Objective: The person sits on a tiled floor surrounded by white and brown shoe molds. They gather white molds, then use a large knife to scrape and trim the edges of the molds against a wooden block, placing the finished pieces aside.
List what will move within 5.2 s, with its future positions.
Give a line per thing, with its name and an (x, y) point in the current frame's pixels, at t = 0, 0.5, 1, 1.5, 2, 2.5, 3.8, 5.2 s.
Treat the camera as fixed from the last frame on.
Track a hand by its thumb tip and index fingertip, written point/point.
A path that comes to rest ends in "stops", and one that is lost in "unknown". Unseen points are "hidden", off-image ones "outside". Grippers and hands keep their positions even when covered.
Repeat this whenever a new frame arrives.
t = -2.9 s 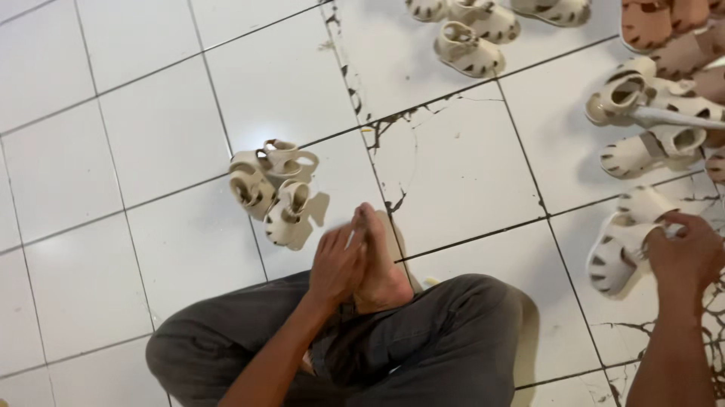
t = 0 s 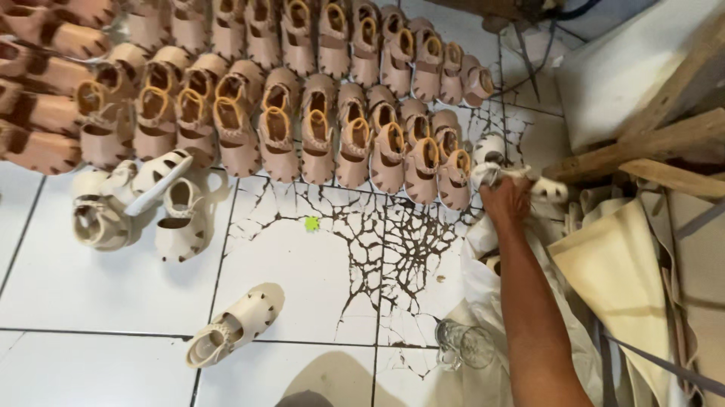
bunch of white sandals: (504, 172) (402, 187) hidden hidden hidden hidden hidden hidden
bunch of white sandals: hidden (505, 268) (489, 256) (424, 213) (287, 267) (234, 295) (234, 295) hidden
right hand: (481, 171)/(502, 166) (406, 207)/(410, 201) (495, 251)/(495, 241) (437, 229)/(428, 227) (267, 281)/(263, 274) (109, 213)/(113, 142) outside outside

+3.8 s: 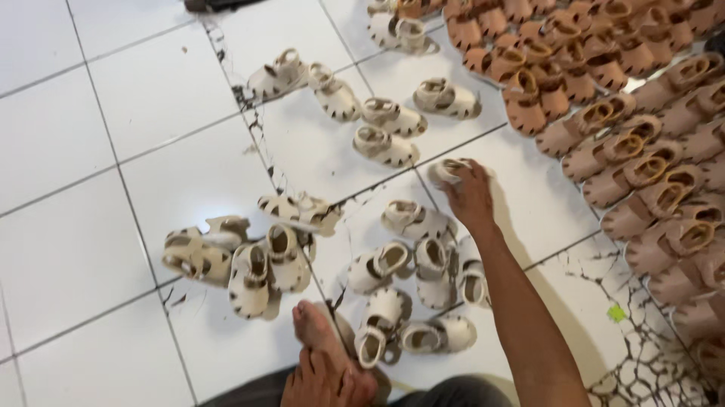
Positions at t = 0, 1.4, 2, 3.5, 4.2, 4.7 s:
white sandal: (451, 173) (396, 167) hidden hidden hidden hidden
white sandal: (199, 260) (283, 211) (300, 223) hidden hidden hidden
white sandal: (278, 75) (278, 75) (293, 102) hidden hidden hidden
white sandal: (397, 32) (397, 32) (397, 32) (389, 63) hidden hidden
white sandal: outside outside outside outside (333, 76) hidden
left hand: (352, 369)/(322, 350) (240, 217)/(234, 201) (223, 206)/(197, 191) (211, 159)/(180, 160) (217, 158)/(184, 154) (218, 157)/(188, 154)
right hand: (429, 180)/(439, 159) (403, 171)/(422, 149) (316, 98)/(306, 78) (407, 86)/(406, 78) (344, 85)/(352, 91) (295, 131)/(297, 127)

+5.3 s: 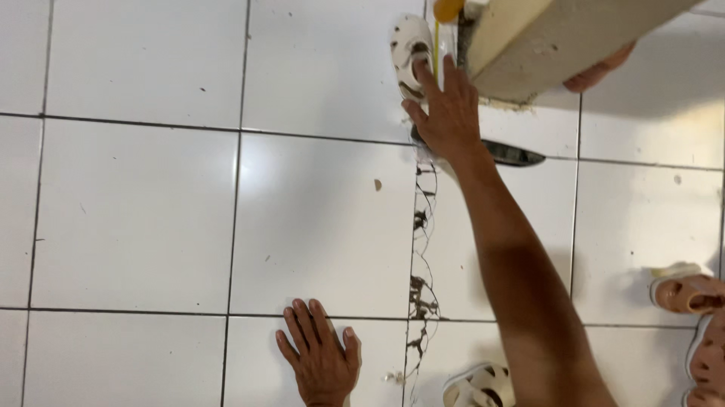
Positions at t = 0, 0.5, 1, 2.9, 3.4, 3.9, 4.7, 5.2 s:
large knife with dark handle: (429, 137) (429, 137) (445, 198) outside outside outside outside outside
black knife sheath: (507, 154) (507, 154) (472, 213) outside outside outside outside outside
white sandal: (412, 54) (410, 399) (410, 399) hidden hidden hidden hidden hidden
left hand: (346, 330)/(311, 303) (348, 331)/(311, 305) (347, 322)/(311, 295) outside outside outside outside outside
right hand: (411, 99)/(424, 61) (468, 206)/(478, 168) (459, 230)/(475, 205) outside outside outside outside outside

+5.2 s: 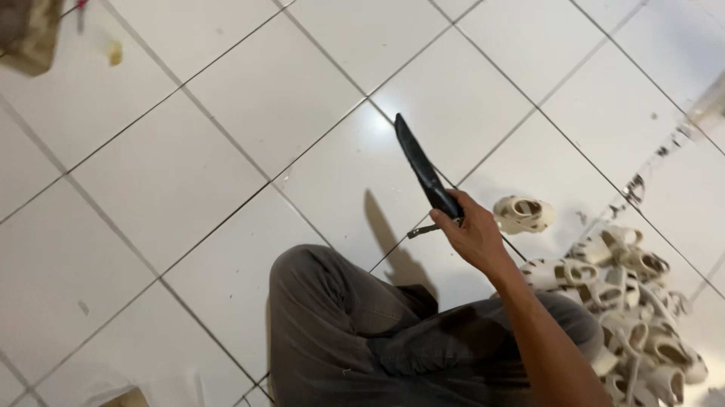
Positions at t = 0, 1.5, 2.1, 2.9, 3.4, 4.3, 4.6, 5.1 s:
large knife with dark handle: (451, 208) (459, 259) (491, 289) (523, 351) outside (472, 308) (466, 310) (513, 286)
black knife sheath: (418, 158) (457, 218) (525, 248) (510, 236) (506, 238) (488, 257) stops
wooden block: (122, 399) (434, 242) (450, 256) (450, 256) (450, 256) (438, 276) (439, 274) (446, 274)
left hand: (203, 358)/(174, 332) (287, 313)/(295, 275) (282, 309)/(297, 274) (469, 208)/(461, 190) (516, 209)/(507, 215) (448, 246)/(456, 234) (447, 241)/(456, 232) (455, 307)/(442, 242)
right hand: (433, 213)/(444, 196) (435, 246)/(469, 228) (481, 262)/(495, 283) (480, 351)/(520, 318) outside (452, 304)/(443, 311) (448, 306)/(432, 311) (484, 290)/(503, 298)

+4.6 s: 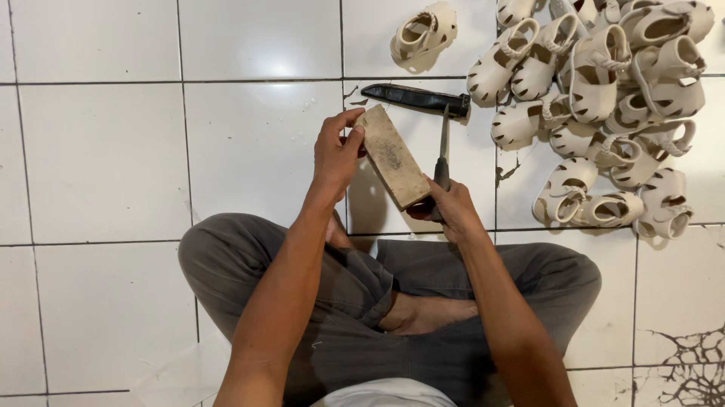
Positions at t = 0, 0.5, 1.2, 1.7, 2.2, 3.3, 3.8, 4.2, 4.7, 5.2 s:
large knife with dark handle: (443, 161) (459, 101) (493, 146) (461, 147) (442, 171) (433, 196) (453, 185) (427, 194) (423, 162) (426, 122)
black knife sheath: (415, 98) (415, 98) (443, 125) (406, 135) (403, 144) (401, 134) (399, 135) (400, 138) (400, 137) (395, 142)
wooden block: (392, 156) (393, 142) (378, 126) stops
left hand: (364, 123)/(366, 106) (426, 171)/(365, 127) (414, 153)/(403, 132) (384, 175)/(381, 171) (386, 178)/(376, 162) (390, 183)/(380, 167) stops
right hand: (424, 174)/(419, 189) (439, 130)/(461, 120) (453, 173)/(461, 172) (424, 175)/(429, 177) (427, 196)/(451, 185) (455, 229)/(453, 203) (454, 225)/(460, 205) (443, 216)/(426, 216) (438, 197)/(439, 169) (445, 149)/(434, 149)

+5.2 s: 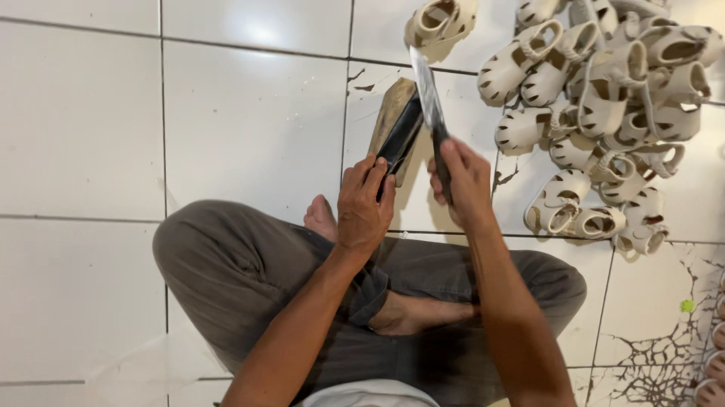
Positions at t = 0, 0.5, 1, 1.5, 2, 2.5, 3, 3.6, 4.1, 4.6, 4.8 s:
large knife with dark handle: (434, 115) (472, 167) (448, 125) (430, 185) (470, 194) (430, 146) (443, 113) (436, 127) (564, 238) (534, 197) (529, 184)
black knife sheath: (401, 133) (415, 131) (410, 129) (415, 123) (420, 127) (419, 132) (415, 131) (418, 129) (346, 106) (94, 211) (94, 211)
left hand: (392, 179)/(382, 159) (393, 178)/(385, 157) (394, 177)/(386, 158) (396, 177)/(388, 158) (396, 175)/(390, 155) (397, 174)/(391, 155) (396, 172)/(390, 154) (397, 169)/(390, 154) (308, 145)/(309, 124) (203, 169)/(180, 143) (404, 176)/(376, 110)
right hand: (451, 146)/(437, 145) (496, 195)/(466, 185) (459, 165)/(457, 150) (455, 209)/(438, 197) (473, 233)/(484, 207) (444, 197)/(449, 169) (444, 162)/(461, 139) (445, 179)/(457, 160) (537, 246)/(547, 243) (510, 216)/(520, 216) (504, 205)/(515, 208)

